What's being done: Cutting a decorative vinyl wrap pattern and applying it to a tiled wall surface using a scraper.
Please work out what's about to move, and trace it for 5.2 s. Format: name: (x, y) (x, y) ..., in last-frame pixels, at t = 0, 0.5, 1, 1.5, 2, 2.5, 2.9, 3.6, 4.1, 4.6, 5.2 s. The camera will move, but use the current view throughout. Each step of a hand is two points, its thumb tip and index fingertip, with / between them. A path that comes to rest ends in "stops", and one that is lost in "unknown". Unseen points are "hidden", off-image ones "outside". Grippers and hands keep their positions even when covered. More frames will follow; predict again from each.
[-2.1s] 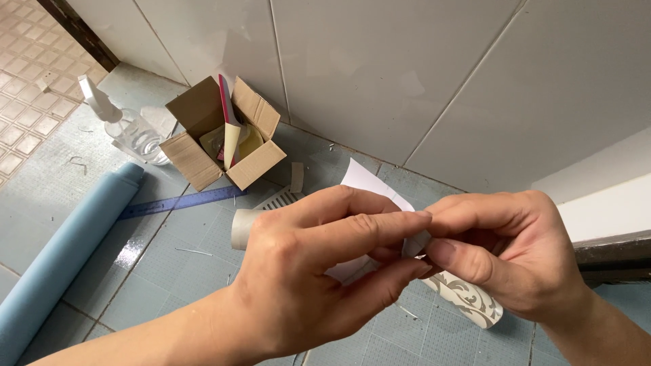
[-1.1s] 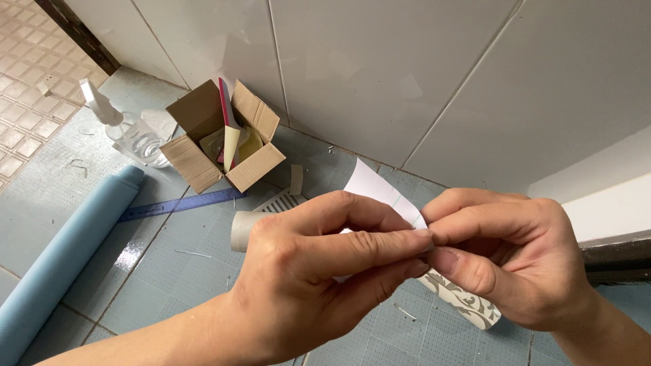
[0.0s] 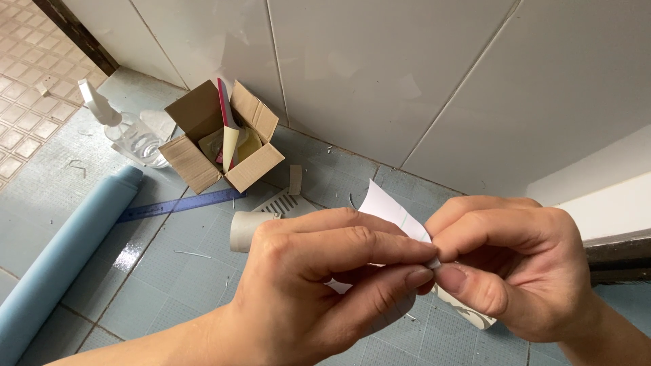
blue vinyl piece: (392, 226) (396, 232) (396, 232) (398, 233) (399, 233) (398, 233) (400, 234) (404, 229) (413, 233) (411, 239) (406, 247)
left hand: (419, 284)/(428, 259) (417, 288)/(429, 263) (418, 286)/(429, 261) (420, 287)/(429, 265) (419, 286)/(429, 266) (418, 287)/(429, 266) (419, 289)/(430, 268) (419, 286)/(429, 268) (412, 283)/(382, 256) (413, 292)/(379, 259) (411, 294)/(365, 253)
right hand: (445, 278)/(434, 278) (450, 284)/(438, 284) (451, 282)/(439, 284) (452, 285)/(440, 287) (452, 285)/(440, 287) (451, 286)/(440, 287) (454, 285)/(440, 291) (456, 283)/(438, 285) (446, 287)/(441, 283) (446, 298)/(435, 290) (447, 307)/(436, 300)

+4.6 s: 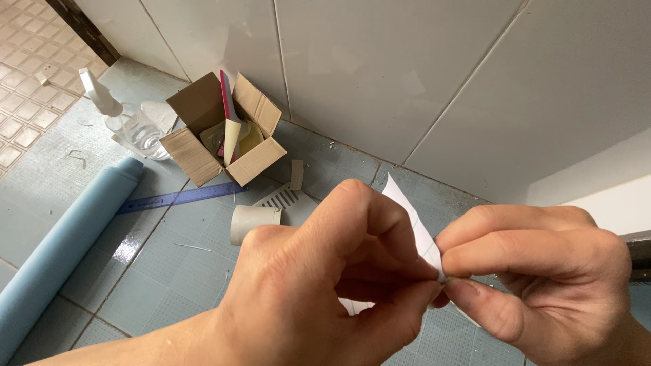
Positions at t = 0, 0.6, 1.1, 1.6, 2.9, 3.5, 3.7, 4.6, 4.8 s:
blue vinyl piece: (421, 236) (417, 244) (419, 246) (433, 259) (440, 265) (440, 266) (442, 268) (400, 238) (380, 225)
left hand: (423, 290)/(391, 256) (422, 292)/(377, 249) (428, 292)/(377, 245) (440, 300)/(387, 243) (442, 311)/(397, 258) (444, 313)/(398, 263) (448, 315)/(398, 264) (383, 239)/(391, 220) (367, 212)/(376, 201)
right hand: (456, 296)/(444, 288) (457, 306)/(445, 298) (457, 306)/(445, 302) (463, 314)/(452, 308) (488, 317)/(465, 315) (488, 320)/(465, 318) (489, 320)/(463, 317) (450, 249)/(429, 159) (411, 235)/(424, 236)

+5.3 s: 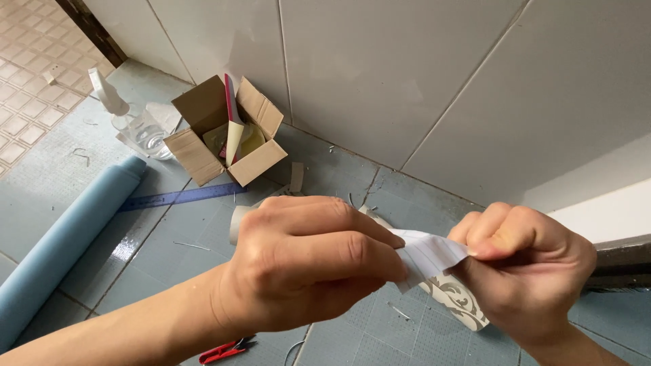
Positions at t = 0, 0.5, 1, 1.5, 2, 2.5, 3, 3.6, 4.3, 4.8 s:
blue vinyl piece: (422, 256) (431, 315) (441, 320) (402, 245) (392, 324) outside outside outside (390, 324) (396, 358)
left hand: (399, 267)/(395, 276) (408, 299)/(416, 286) (433, 316)/(419, 305) (376, 206)/(357, 228) (339, 245)/(342, 223) outside unknown
right hand: (450, 253)/(489, 269) (471, 310)/(460, 283) (467, 307)/(469, 276) (400, 313)/(418, 305) (418, 346)/(424, 328) outside outside (380, 313)/(368, 308) (392, 325)/(401, 315) (395, 355)/(404, 343)

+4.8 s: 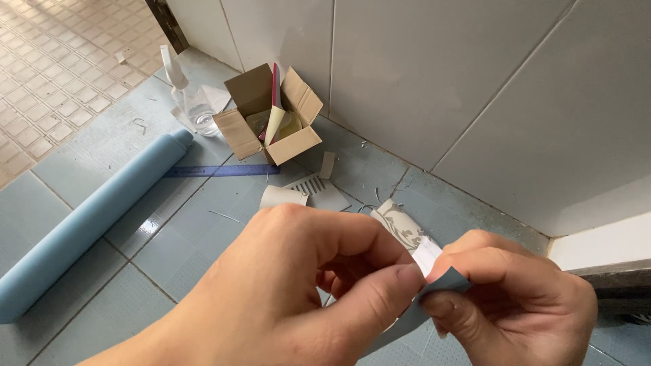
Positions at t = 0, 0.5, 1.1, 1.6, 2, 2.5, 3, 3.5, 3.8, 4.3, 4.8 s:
blue vinyl piece: (427, 290) (424, 274) (424, 234) (414, 222) (415, 219) (415, 222) (415, 223) (417, 226) (417, 226) (416, 225) (431, 237)
left hand: (402, 287)/(401, 314) (399, 299)/(390, 323) (414, 296)/(402, 315) (410, 290)/(400, 306) (412, 286)/(401, 301) (415, 283)/(403, 294) (415, 280)/(404, 288) (414, 279)/(404, 285) (412, 279)/(405, 282) (417, 278)/(410, 278) (409, 279)/(404, 276)
right hand: (424, 299)/(432, 293) (419, 309)/(435, 296) (464, 316)/(444, 295) (474, 345)/(465, 326) (472, 338)/(465, 330) (477, 337)/(468, 332) (480, 340)/(468, 343) (478, 345)/(458, 342) (482, 343)/(463, 343) (481, 342)/(470, 347) (465, 334)/(457, 324)

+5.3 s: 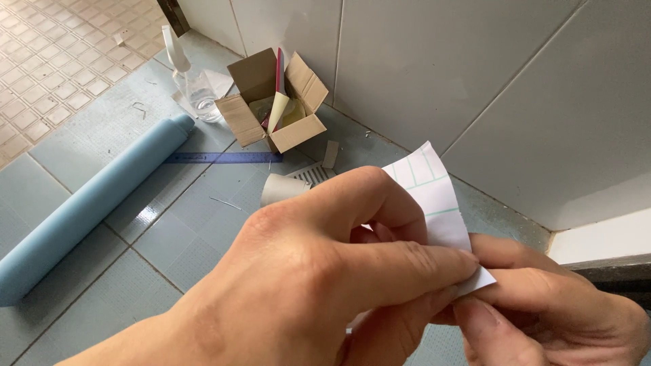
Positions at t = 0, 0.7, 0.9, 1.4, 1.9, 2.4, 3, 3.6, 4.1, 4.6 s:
blue vinyl piece: (432, 222) (417, 215) (417, 215) (420, 212) (423, 209) (451, 205) (475, 245) (465, 250) (468, 255) (454, 235)
left hand: (410, 263)/(406, 259) (398, 269)/(396, 261) (397, 272)/(397, 263) (396, 281)/(397, 269) (403, 286)/(405, 273) (442, 296)/(444, 275) (446, 281)/(471, 284) (393, 280)/(410, 279) (394, 274)/(410, 269) (392, 271)/(405, 263)
right hand: (467, 327)/(457, 308) (444, 315)/(444, 284) (432, 319)/(424, 288) (424, 325)/(424, 292) (443, 327)/(435, 284) (448, 293)/(435, 276) (479, 344)/(456, 290) (472, 339)/(456, 278) (471, 336)/(458, 273) (448, 320)/(446, 281)

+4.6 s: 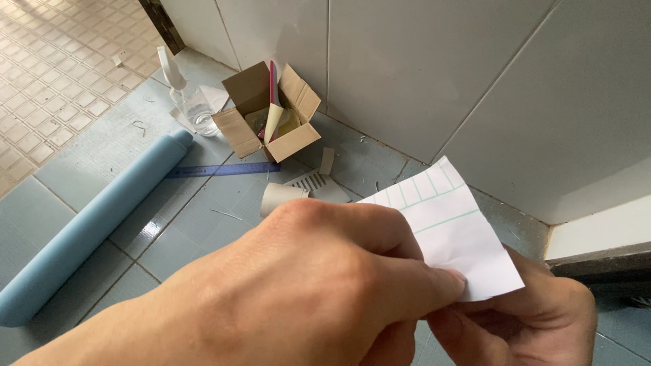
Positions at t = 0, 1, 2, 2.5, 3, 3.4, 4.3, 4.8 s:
blue vinyl piece: (437, 234) (431, 217) (413, 247) (398, 237) (400, 206) (390, 173) (464, 121) (552, 47)
white gridded backing paper: hidden hidden (413, 208) (398, 201) (384, 180) (394, 154) (287, 158) hidden
left hand: (374, 270)/(384, 261) (396, 261)/(404, 242) (376, 256)/(381, 229) (370, 245)/(353, 226) (379, 249)/(392, 253) (374, 173)/(363, 172) (254, 165)/(259, 170) (471, 72)/(540, 21)
right hand: (442, 318)/(436, 280) (435, 306)/(422, 268) (422, 273)/(462, 261) (417, 253)/(412, 224) (412, 235)/(413, 214) (396, 176)/(390, 157) (503, 115)/(491, 106) (609, 38)/(589, 16)

